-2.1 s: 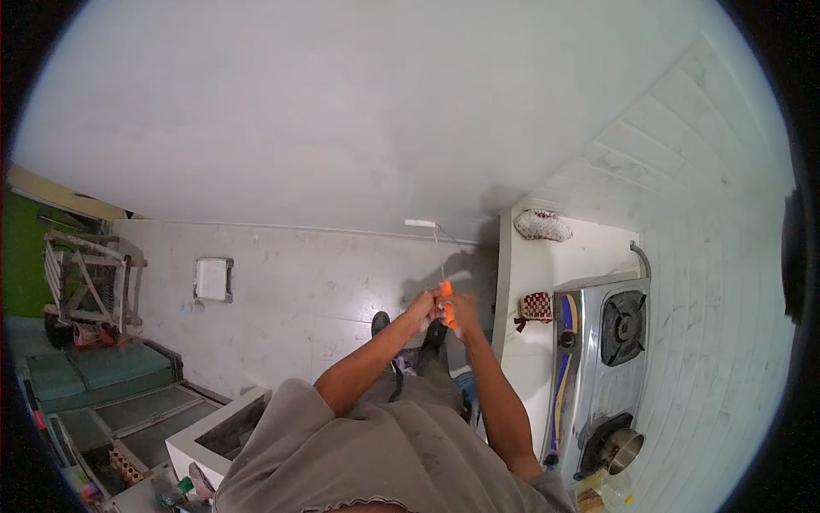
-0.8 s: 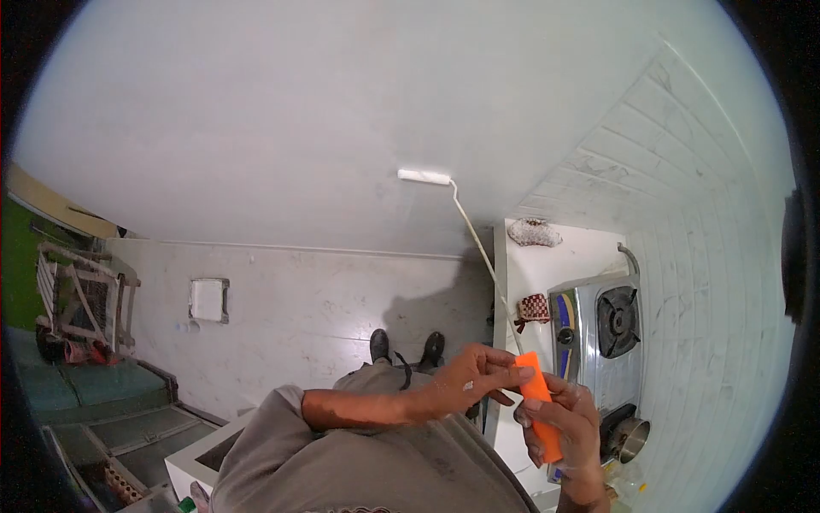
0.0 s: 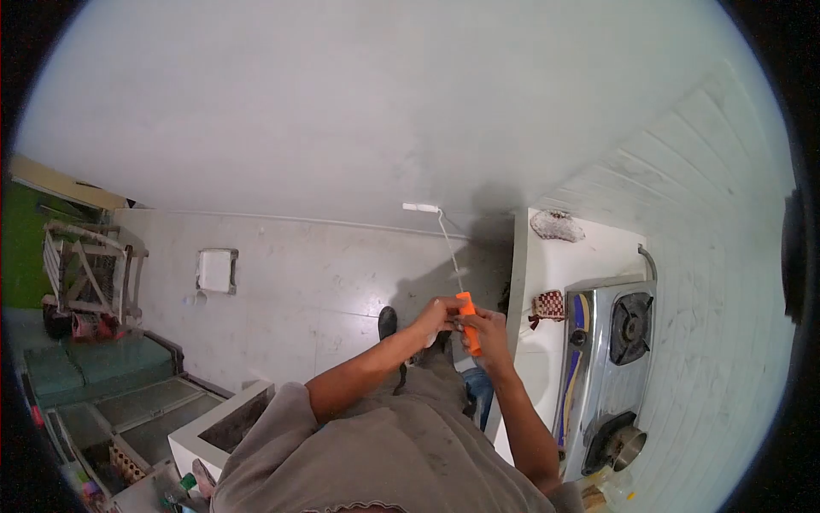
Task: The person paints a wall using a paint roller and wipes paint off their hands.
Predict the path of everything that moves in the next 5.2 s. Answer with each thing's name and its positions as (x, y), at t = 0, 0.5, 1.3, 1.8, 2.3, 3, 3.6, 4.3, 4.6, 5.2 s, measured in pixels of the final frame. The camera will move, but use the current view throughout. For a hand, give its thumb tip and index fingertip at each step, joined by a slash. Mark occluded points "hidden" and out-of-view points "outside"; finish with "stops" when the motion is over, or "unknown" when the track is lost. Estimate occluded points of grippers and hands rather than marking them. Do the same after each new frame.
paint roller with orange handle: (457, 269) (447, 269) (541, 354) (526, 316) (470, 280) (469, 281) (527, 342) (528, 304) (498, 279) (493, 270)
left hand: (462, 300)/(468, 309) (445, 302)/(451, 309) (535, 457)/(542, 452) (535, 362)/(540, 371) (469, 302)/(473, 312) (467, 302)/(468, 316) (531, 382)/(529, 390) (530, 334)/(534, 342) (501, 304)/(503, 311) (496, 288)/(497, 299)
right hand: (464, 317)/(460, 317) (446, 317)/(444, 318) (531, 494)/(526, 466) (542, 391)/(533, 382) (471, 318)/(469, 317) (471, 321)/(467, 321) (531, 405)/(523, 398) (535, 355)/(529, 353) (502, 320)/(500, 321) (497, 303)/(493, 305)

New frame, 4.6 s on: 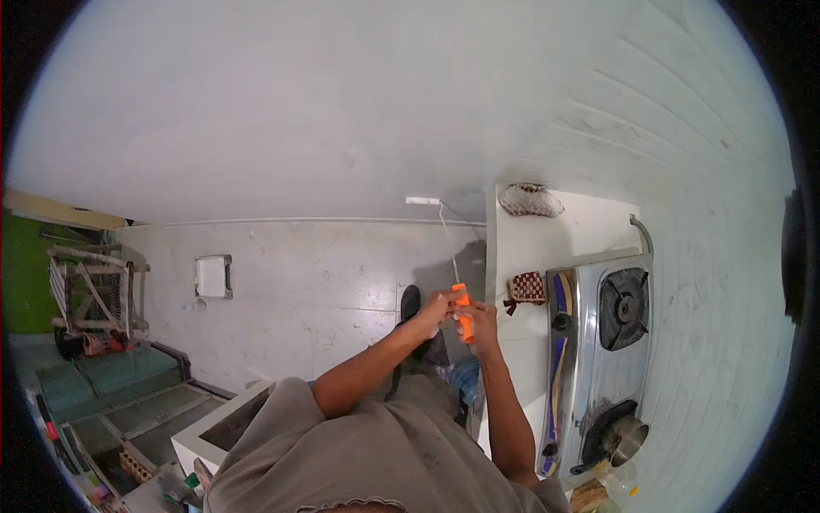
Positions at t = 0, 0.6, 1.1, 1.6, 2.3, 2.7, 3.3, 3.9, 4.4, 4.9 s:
paint roller with orange handle: (455, 263) (451, 253) (475, 294) (492, 287) (465, 247) (482, 250) (492, 280) (478, 242) (486, 244) (482, 250)
left hand: (461, 289)/(465, 297) (456, 272)/(459, 284) (484, 338)/(489, 346) (497, 323)/(502, 332) (466, 267)/(469, 275) (484, 270)/(486, 280) (492, 311)/(498, 322) (471, 255)/(476, 265) (482, 257)/(485, 267) (482, 264)/(485, 277)
right hand: (459, 307)/(458, 308) (456, 288)/(453, 290) (483, 364)/(480, 361) (496, 347)/(493, 345) (463, 277)/(461, 280) (487, 284)/(483, 285) (492, 332)/(486, 330) (469, 266)/(467, 267) (485, 270)/(481, 273) (480, 278)/(477, 280)

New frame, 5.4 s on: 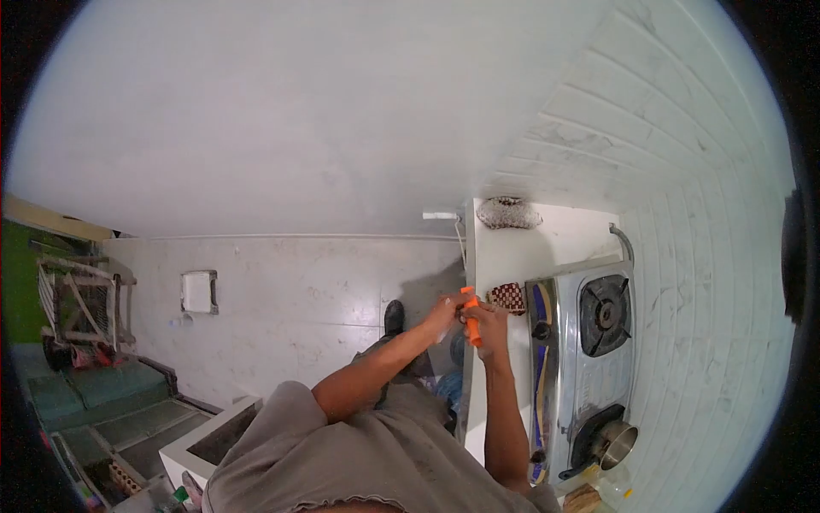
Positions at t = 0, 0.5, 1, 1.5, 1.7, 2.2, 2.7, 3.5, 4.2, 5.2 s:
paint roller with orange handle: (465, 272) (450, 260) (415, 276) (424, 300) (438, 324) (435, 351) (448, 190) (398, 203) (390, 251) (437, 185)
left hand: (469, 293)/(476, 305) (446, 273)/(455, 279) (419, 294)/(425, 301) (433, 314)/(438, 328) (450, 343)/(453, 355) (461, 443)/(466, 425) (426, 372)/(426, 351) (397, 316)/(391, 306) (394, 342)/(389, 338) (419, 315)/(414, 303)
right hand: (468, 310)/(465, 310) (449, 278)/(444, 281) (418, 306)/(416, 310) (431, 338)/(429, 345) (448, 374)/(443, 376) (453, 465)/(454, 446) (404, 356)/(413, 339) (379, 316)/(377, 314) (382, 346)/(377, 342) (407, 312)/(399, 310)

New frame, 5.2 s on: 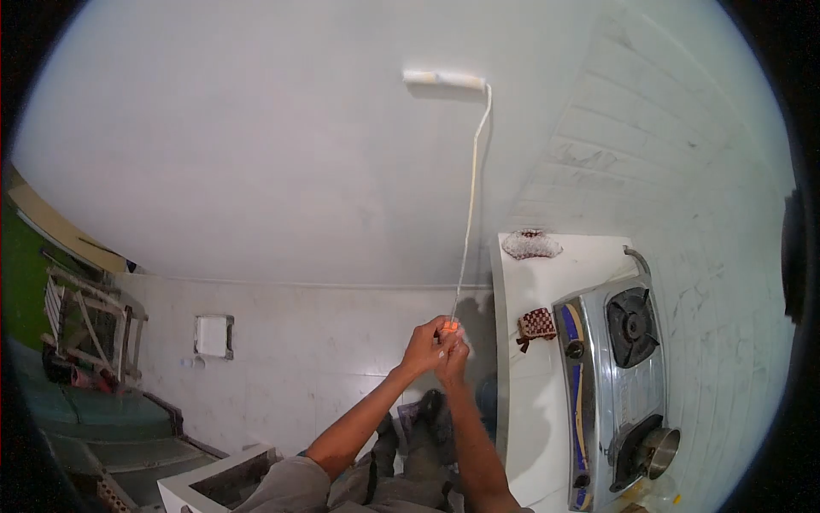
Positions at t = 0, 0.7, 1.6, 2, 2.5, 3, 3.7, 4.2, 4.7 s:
paint roller with orange handle: (471, 209) (444, 286) (367, 371) (268, 359) (208, 344) (204, 326) (195, 326) (202, 328) (193, 325)
left hand: (461, 332)/(454, 323) (445, 374)/(438, 375) (288, 427)/(293, 429) (242, 448)/(245, 448) (253, 467)/(254, 466) (180, 398)/(185, 399) (190, 386)/(195, 391) stops
right hand: (448, 333)/(438, 334) (433, 375)/(429, 374) (398, 420)/(408, 411) (298, 391)/(307, 381) (225, 356)/(232, 351) (220, 331)/(219, 325) (206, 328)/(209, 323) (213, 329)/(214, 323) (201, 326)/(205, 322)

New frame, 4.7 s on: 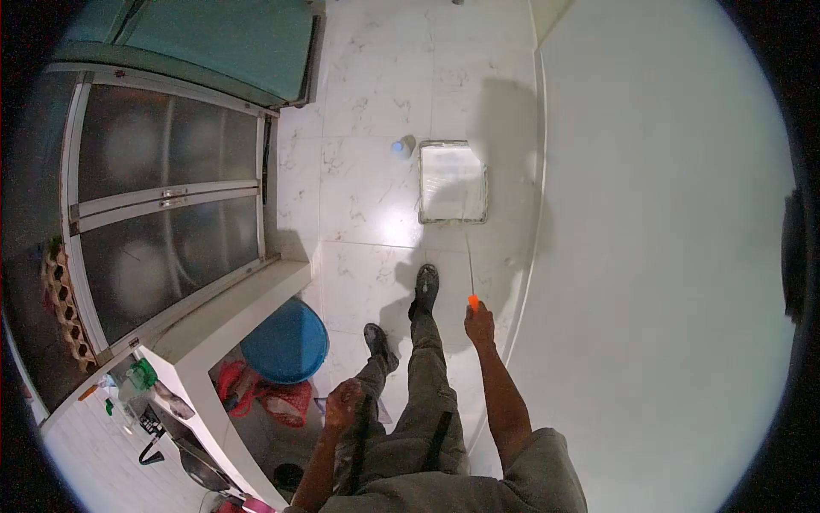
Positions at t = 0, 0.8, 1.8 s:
paint roller with orange handle: (470, 256) (465, 239) (482, 221)
right hand: (468, 306)/(475, 305) (465, 299)/(469, 297) (481, 271)/(487, 274)

